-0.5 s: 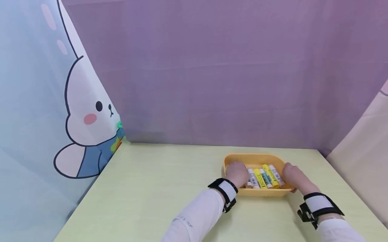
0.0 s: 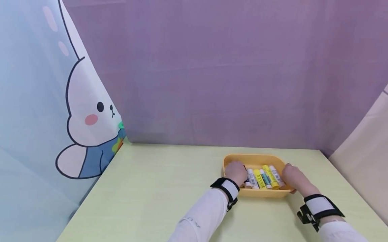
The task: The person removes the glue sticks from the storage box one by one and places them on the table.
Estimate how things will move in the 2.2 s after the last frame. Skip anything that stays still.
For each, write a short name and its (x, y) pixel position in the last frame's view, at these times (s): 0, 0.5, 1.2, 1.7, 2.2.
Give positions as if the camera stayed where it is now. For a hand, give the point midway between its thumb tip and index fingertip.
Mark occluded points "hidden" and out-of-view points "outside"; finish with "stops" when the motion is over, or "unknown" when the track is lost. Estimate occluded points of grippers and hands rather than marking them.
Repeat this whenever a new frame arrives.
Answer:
left hand: (240, 173) (234, 170) (236, 172) (229, 164) unknown

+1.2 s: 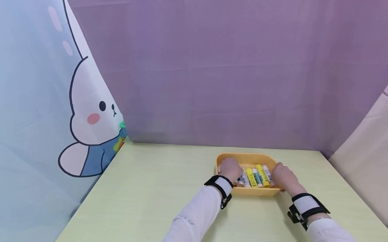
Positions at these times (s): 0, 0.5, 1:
left hand: (237, 172) (230, 163) unknown

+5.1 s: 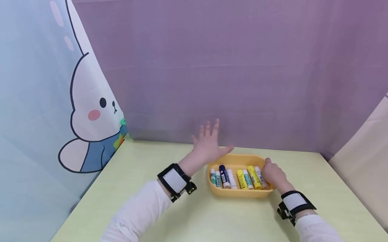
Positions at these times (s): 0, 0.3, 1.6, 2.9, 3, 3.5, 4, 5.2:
left hand: (224, 132) (235, 149) (229, 171) (235, 174) stops

